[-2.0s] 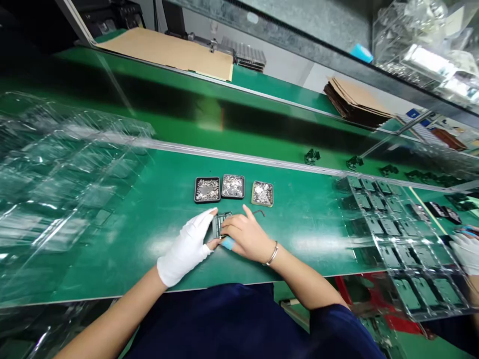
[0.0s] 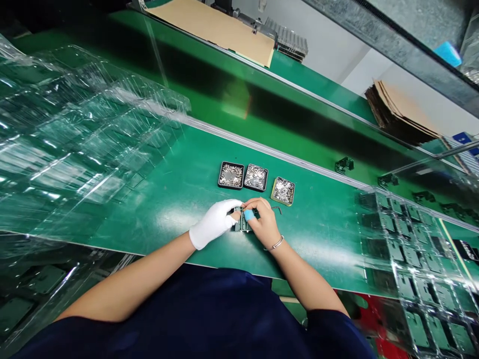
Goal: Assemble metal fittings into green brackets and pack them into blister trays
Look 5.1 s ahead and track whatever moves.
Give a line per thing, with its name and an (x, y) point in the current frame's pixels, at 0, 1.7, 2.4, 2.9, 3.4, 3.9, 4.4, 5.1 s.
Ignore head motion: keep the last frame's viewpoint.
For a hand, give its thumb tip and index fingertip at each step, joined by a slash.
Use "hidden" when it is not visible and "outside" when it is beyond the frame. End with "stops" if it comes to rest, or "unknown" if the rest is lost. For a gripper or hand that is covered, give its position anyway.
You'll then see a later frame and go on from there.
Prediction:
green bracket: (241, 220) (307, 149) (313, 151) stops
green bracket: hidden hidden hidden outside (210, 217) (245, 234) (239, 226) (240, 224)
left hand: (243, 210)/(246, 209) (226, 221)/(235, 216) unknown
right hand: (247, 211)/(245, 213) (314, 141)/(308, 148) unknown

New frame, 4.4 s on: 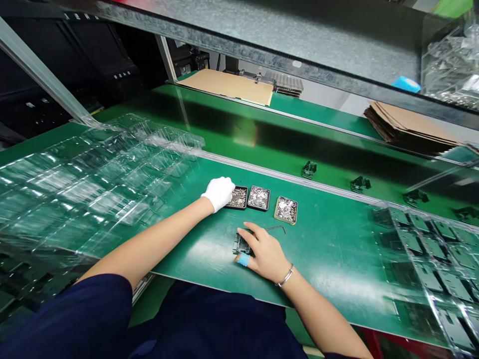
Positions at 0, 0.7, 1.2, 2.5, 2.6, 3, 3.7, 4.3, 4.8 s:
left hand: (230, 192)/(230, 193) (236, 194)/(235, 195) (240, 213)/(234, 223) (242, 251)/(247, 235) (242, 253)/(247, 235) (243, 254)/(248, 236) (243, 240)/(248, 234) (239, 245)/(240, 226) (239, 254)/(238, 223)
right hand: (236, 259)/(237, 232) (241, 250)/(239, 230) (255, 235)/(252, 228) (251, 243)/(248, 245) (252, 243)/(249, 245) (254, 242)/(250, 244) (252, 243)/(249, 243) (268, 204)/(263, 205) (261, 200)/(259, 203)

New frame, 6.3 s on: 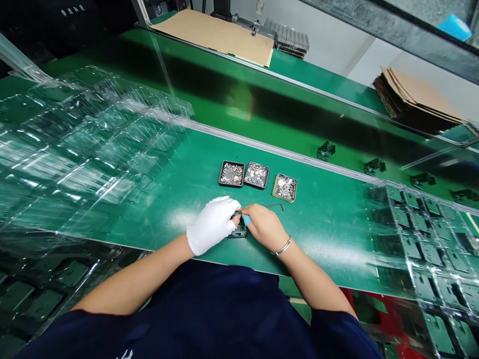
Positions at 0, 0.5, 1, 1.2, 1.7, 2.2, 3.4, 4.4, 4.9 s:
green bracket: (239, 227) (241, 212) (234, 216) (233, 216) (232, 216) (236, 215) (242, 221) stops
L-shaped hex key: (274, 205) (254, 208) (246, 212) (244, 211) (244, 216) hidden (272, 210) stops
left hand: (238, 213)/(237, 218) (237, 224)/(235, 198) (227, 226)/(227, 206) (227, 227)/(227, 206) (227, 228)/(227, 207) (229, 225)/(229, 205) (237, 222)/(240, 203) (239, 215)/(241, 206) (239, 214)/(244, 208)
right hand: (250, 219)/(240, 216) (261, 208)/(255, 206) (256, 214)/(247, 215) (256, 216)/(245, 215) (258, 221)/(245, 220) (252, 211)/(249, 211) (294, 189)/(288, 189) (251, 214)/(247, 216) (246, 215)/(242, 214)

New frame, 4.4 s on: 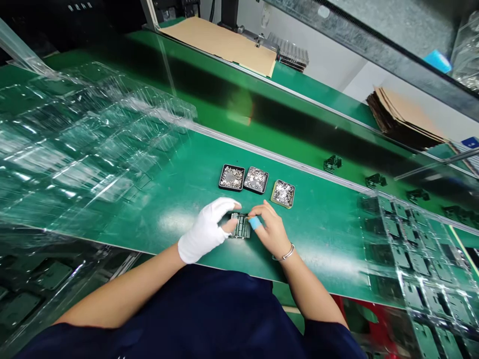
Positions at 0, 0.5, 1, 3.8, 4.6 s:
green bracket: (239, 226) (238, 225) (238, 226) (304, 152) (304, 152)
green bracket: hidden hidden hidden (146, 126) (230, 229)
left hand: (238, 219)/(241, 210) (238, 218)/(243, 212) (240, 214)/(242, 216) (130, 110)/(134, 123) (227, 180)/(226, 183)

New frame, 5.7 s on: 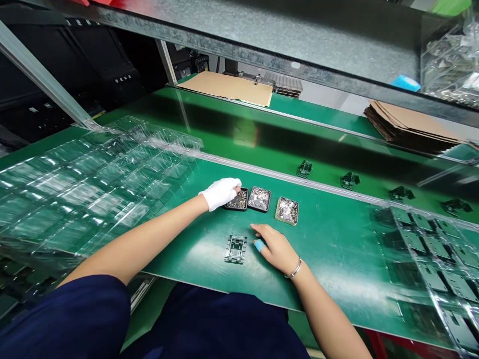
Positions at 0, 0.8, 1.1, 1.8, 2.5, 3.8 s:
left hand: (238, 189)/(238, 193) (230, 245)/(232, 251) (236, 254)/(238, 230) (237, 254)/(241, 238) (238, 252)/(243, 236) (235, 242)/(235, 244)
right hand: (258, 241)/(250, 228) (253, 252)/(246, 254) (254, 238)/(251, 241) (244, 246)/(242, 247) (246, 242)/(242, 244) (246, 252)/(235, 244)

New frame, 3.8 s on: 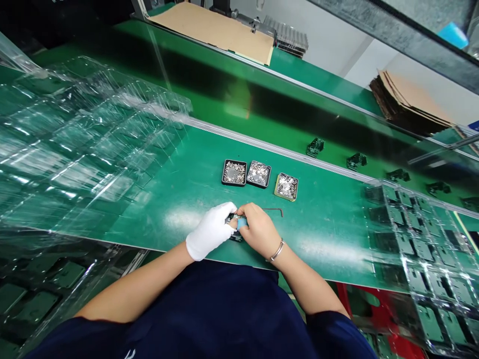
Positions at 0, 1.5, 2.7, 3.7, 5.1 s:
green bracket: (236, 227) (233, 226) (234, 226) (234, 221) (229, 215)
L-shaped hex key: (272, 209) (272, 209) (272, 209) (272, 209) (245, 207)
left hand: (235, 218)/(236, 219) (232, 199)/(234, 198) (240, 231)/(238, 219) (241, 229)/(242, 209) (223, 223)/(223, 201)
right hand: (247, 226)/(236, 219) (261, 177)/(256, 178) (250, 222)/(251, 226) (250, 216)/(241, 212) (256, 209)/(250, 210)

